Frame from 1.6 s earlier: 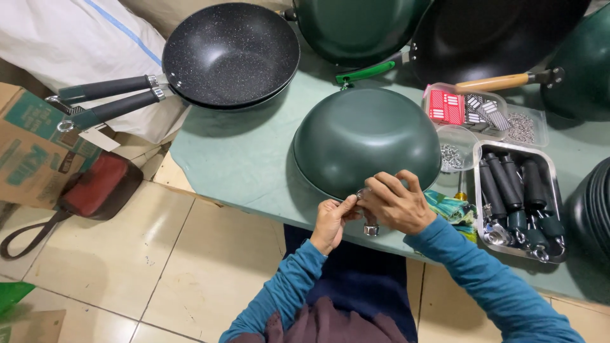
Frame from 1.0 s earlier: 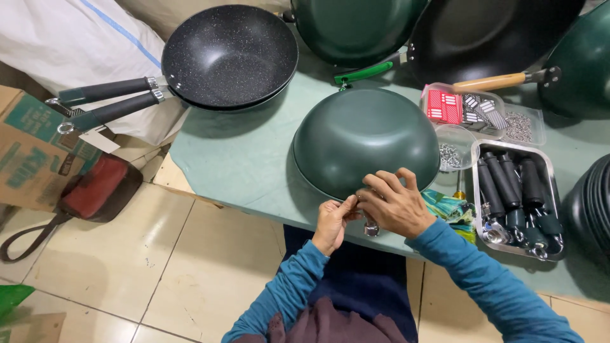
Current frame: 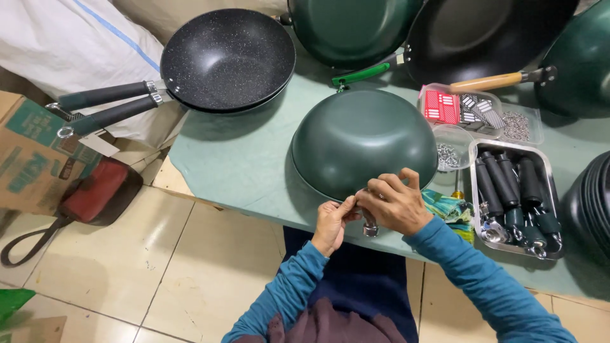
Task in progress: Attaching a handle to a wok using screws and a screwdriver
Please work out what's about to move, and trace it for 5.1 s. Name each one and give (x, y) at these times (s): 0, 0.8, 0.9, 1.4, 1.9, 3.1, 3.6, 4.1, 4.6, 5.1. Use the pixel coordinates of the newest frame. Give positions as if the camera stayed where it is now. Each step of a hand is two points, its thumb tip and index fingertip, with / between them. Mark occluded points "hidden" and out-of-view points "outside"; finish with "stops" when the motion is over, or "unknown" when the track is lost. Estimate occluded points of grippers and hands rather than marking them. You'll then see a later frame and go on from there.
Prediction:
green wok with black interior and metal handle bracket: (365, 145) (365, 146) (366, 147) (364, 149) (358, 153) (397, 161) (359, 121) (310, 121) (334, 137) (365, 151)
left hand: (354, 196)/(351, 204) (355, 195)/(350, 204) (355, 195)/(350, 205) (353, 202)/(347, 212) (341, 207)/(337, 217) (359, 236)/(349, 212) (316, 195)/(320, 173) (256, 174)/(243, 163) (266, 157)/(260, 154) (300, 143)/(292, 140)
right hand: (361, 194)/(364, 196) (378, 194)/(377, 190) (379, 196)/(382, 194) (403, 211)/(420, 210) (416, 200)/(430, 177) (377, 211)/(388, 199) (342, 166)/(334, 168) (349, 130)/(369, 116) (399, 154)/(408, 147) (431, 179)/(436, 170)

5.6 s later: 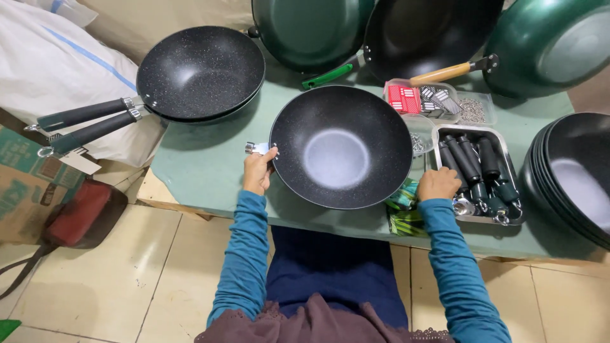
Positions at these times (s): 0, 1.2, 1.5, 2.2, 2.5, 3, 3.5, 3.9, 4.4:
yellow-handled screwdriver: hidden (451, 170) (471, 150) (336, 146) (317, 142) (316, 145) (315, 143) (315, 140) (314, 138)
right hand: (429, 174)/(433, 178) (430, 183)/(456, 169) (459, 152)/(466, 142) (356, 157)/(356, 137) (335, 151)/(334, 137) (333, 152)/(331, 139) (332, 151)/(331, 138) (335, 144)/(330, 130) (333, 140)/(334, 130)

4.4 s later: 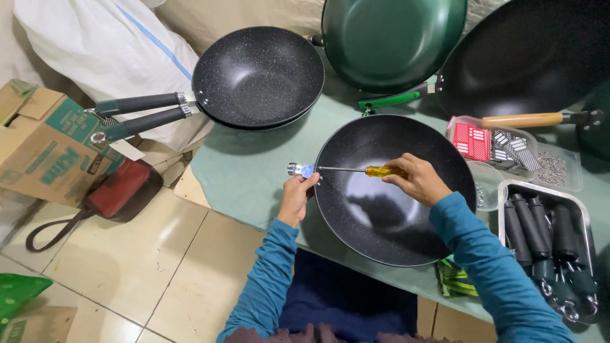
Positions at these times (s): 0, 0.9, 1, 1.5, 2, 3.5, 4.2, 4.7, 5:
right hand: (383, 177)/(387, 166) (386, 179)/(389, 159) (390, 181)/(391, 161) (392, 167)/(390, 158) (395, 167)/(395, 157) (394, 172)/(394, 158) (394, 174)/(393, 158) (394, 182)/(392, 166) (394, 180)/(393, 165)

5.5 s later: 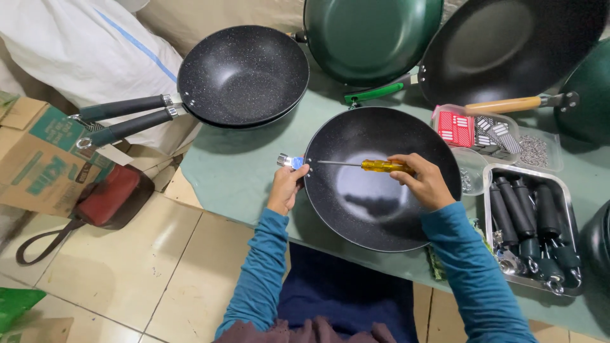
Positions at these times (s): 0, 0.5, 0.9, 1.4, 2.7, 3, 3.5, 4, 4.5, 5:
yellow-handled screwdriver: (363, 165) (356, 171) (356, 170) (356, 168) (357, 168) (355, 168) (355, 167) (356, 168) (356, 175) (355, 176)
left hand: (312, 163)/(309, 163) (309, 167)/(311, 173) (309, 169)/(312, 170) (310, 169)/(314, 171) (308, 168)/(311, 170) (308, 168)/(310, 170) (308, 168)/(310, 169) (309, 168)/(311, 169) (307, 172)/(307, 166) (305, 173)/(302, 168)
right hand: (388, 173)/(389, 158) (384, 178)/(384, 165) (385, 176)/(384, 162) (386, 161)/(383, 156) (387, 166)/(385, 159) (388, 176)/(385, 157) (386, 166)/(389, 158) (387, 169)/(388, 161) (389, 175)/(388, 165) (386, 182)/(385, 166)

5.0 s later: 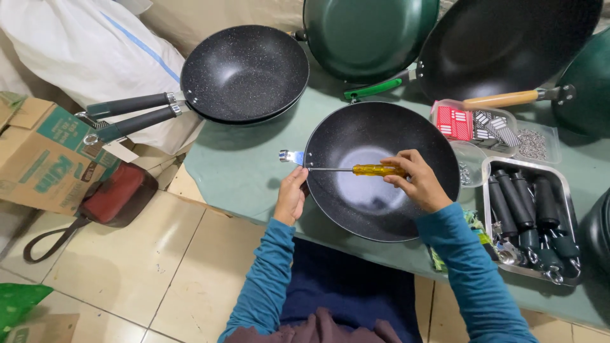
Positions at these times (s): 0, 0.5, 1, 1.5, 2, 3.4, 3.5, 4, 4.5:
yellow-handled screwdriver: (355, 170) (354, 167) (354, 169) (355, 167) (353, 168) (354, 166) (353, 165) (354, 166) (378, 167)
right hand: (385, 175)/(384, 159) (387, 163)/(385, 158) (386, 167)/(389, 163) (384, 169)/(384, 150) (383, 169)/(382, 155) (381, 167)/(382, 153) (381, 167)/(382, 153) (381, 168)/(382, 155) (404, 179)/(404, 168)

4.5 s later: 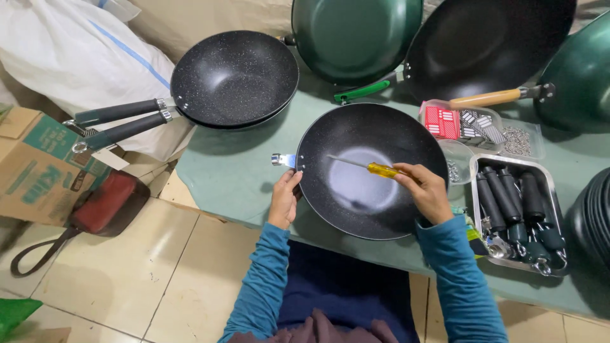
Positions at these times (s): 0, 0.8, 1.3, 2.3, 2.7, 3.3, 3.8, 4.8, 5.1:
green wok with black interior and metal handle bracket: (372, 171) (371, 170) (371, 170) (363, 181) (364, 179) (354, 185) (354, 185) (341, 181) (341, 182)
yellow-handled screwdriver: (369, 167) (463, 213) (451, 209) stops
left hand: (302, 172)/(300, 166) (300, 173)/(301, 168) (317, 192)/(291, 180) (305, 189)/(295, 174) (299, 176)/(292, 162) (292, 181)/(283, 165) (287, 186)/(278, 170) (272, 170)/(267, 156) (275, 164)/(263, 150)
right hand: (395, 178)/(394, 168) (462, 228)/(472, 227) (456, 204)/(461, 203) (408, 236)/(408, 218) (443, 166)/(444, 162) (408, 242)/(435, 218) (427, 192)/(431, 184) (414, 233)/(416, 221) (444, 228)/(455, 212)

